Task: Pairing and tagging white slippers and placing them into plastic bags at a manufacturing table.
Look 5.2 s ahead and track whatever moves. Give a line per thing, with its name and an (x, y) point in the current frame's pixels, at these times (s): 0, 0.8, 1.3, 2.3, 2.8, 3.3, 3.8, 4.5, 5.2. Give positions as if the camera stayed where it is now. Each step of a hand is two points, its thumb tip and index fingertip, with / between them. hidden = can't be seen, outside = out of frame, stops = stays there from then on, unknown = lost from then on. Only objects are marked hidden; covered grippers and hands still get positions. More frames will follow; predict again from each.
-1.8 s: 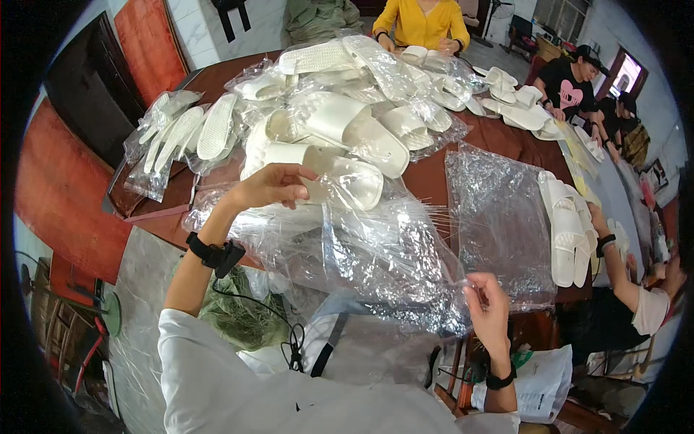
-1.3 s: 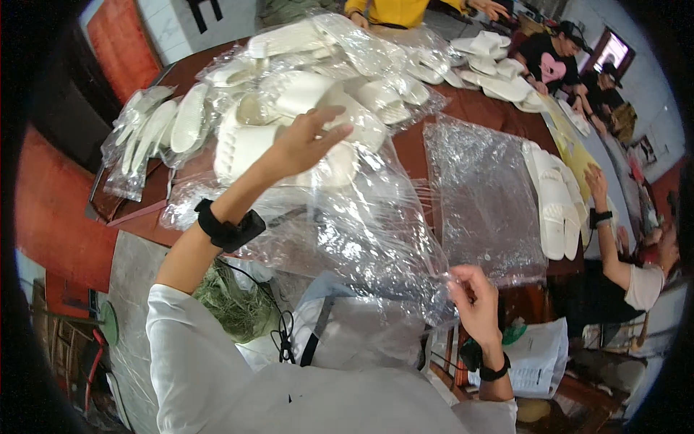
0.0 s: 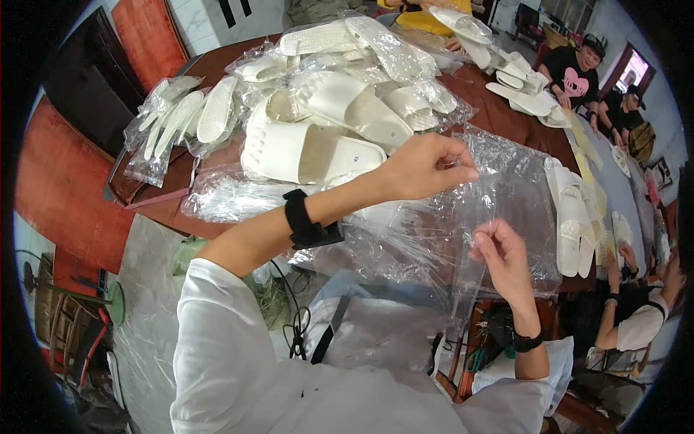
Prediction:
clear plastic bag: (401, 239) (467, 244) (440, 230) (508, 230) (515, 218) (520, 208) stops
pair of white slippers: (329, 132) (329, 132) (329, 132) (329, 132) (329, 132) (329, 132) (328, 132) (347, 131) (355, 108)
left hand: (469, 170)/(463, 171) (396, 160)/(392, 165) (385, 118)/(385, 125) (411, 101)/(409, 91) (450, 243)/(463, 213) (421, 282)/(444, 241) (310, 146)/(280, 119) (329, 108)/(321, 101) (323, 75)/(319, 76)
right hand: (480, 239)/(481, 232) (532, 237)/(527, 247) (497, 289)/(487, 284) (549, 276)/(547, 275) (552, 258)/(555, 254) (553, 261)/(562, 249) (438, 255)/(441, 240) (426, 251)/(427, 239) (428, 249)/(430, 236)

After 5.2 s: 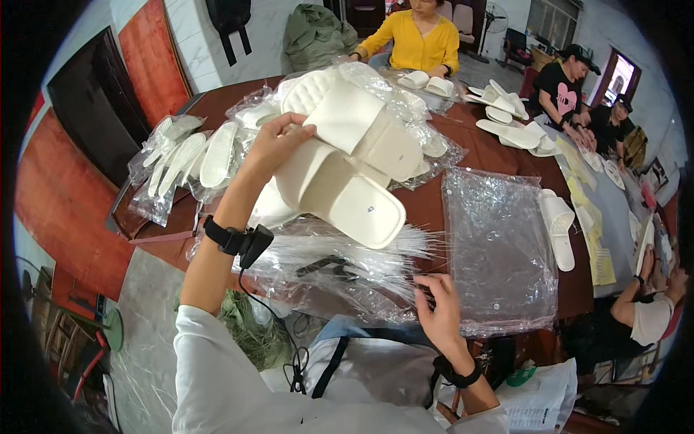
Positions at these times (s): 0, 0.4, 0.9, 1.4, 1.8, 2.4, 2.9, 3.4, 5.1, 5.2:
pair of white slippers: (345, 161) (402, 245) (432, 277) (429, 274) (430, 273) (454, 257) (570, 259) (561, 246) (568, 250) (568, 250)
pair of white slippers: (271, 197) (271, 197) (271, 197) (271, 197) (271, 197) (271, 197) (271, 197) (271, 197) (293, 172) (297, 170)
clear plastic bag: hidden (289, 180) (289, 180) (289, 180) (289, 180) (289, 180) (289, 180) (289, 180) (310, 174) (315, 174)
left hand: (314, 130)/(310, 130) (393, 210)/(390, 204) (416, 242)/(421, 232) (389, 227)/(394, 216) (393, 230)/(395, 212) (394, 253)/(391, 248) (454, 338)/(479, 313) (448, 338)/(473, 315) (246, 160)/(246, 163) (245, 151)/(247, 156)
right hand: (419, 291)/(421, 279) (438, 291)/(459, 265) (440, 281)/(449, 282) (439, 281)/(449, 287) (438, 283)/(447, 287) (468, 259)/(480, 268) (591, 260)/(595, 264) (579, 255)/(583, 260) (435, 297)/(435, 289) (435, 297)/(434, 289)

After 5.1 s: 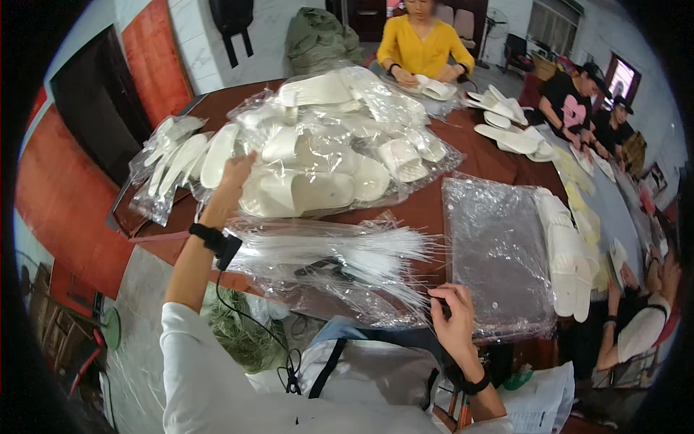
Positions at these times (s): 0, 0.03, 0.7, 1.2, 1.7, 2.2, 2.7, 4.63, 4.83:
pair of white slippers: (298, 174) (302, 171) (357, 195) (362, 242) (362, 249) (421, 266) (454, 285) (403, 278) (402, 277)
clear plastic bag: (314, 176) (319, 176) (382, 207) (382, 247) (385, 252) (331, 224) (333, 196) (309, 203) (309, 203)
left hand: (252, 159)/(252, 163) (251, 151)/(253, 156) (329, 101)/(328, 114) (346, 174)/(342, 187) (349, 178)/(345, 192) (298, 142)/(290, 140) (303, 126)/(299, 113) (390, 215)/(378, 228) (397, 222)/(391, 225)
right hand: (435, 300)/(434, 293) (435, 300)/(434, 293) (451, 288)/(453, 277) (394, 293)/(417, 268) (383, 292)/(409, 263) (447, 320)/(462, 292) (475, 345)/(493, 316) (422, 335)/(445, 309) (421, 335)/(443, 310)

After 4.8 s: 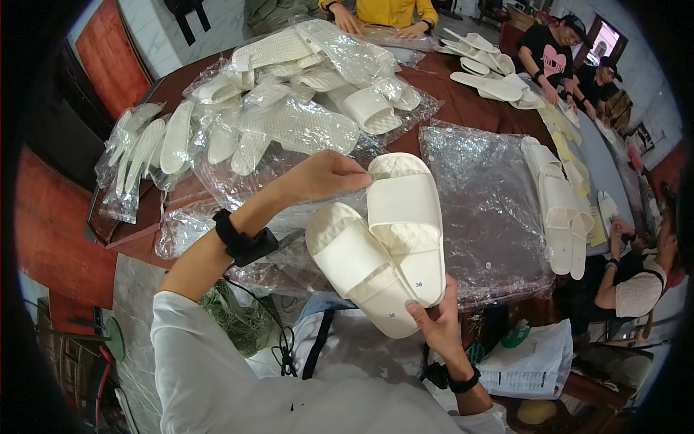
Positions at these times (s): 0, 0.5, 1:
left hand: (368, 180)/(363, 184) (366, 162)/(368, 172) (369, 184)/(369, 183)

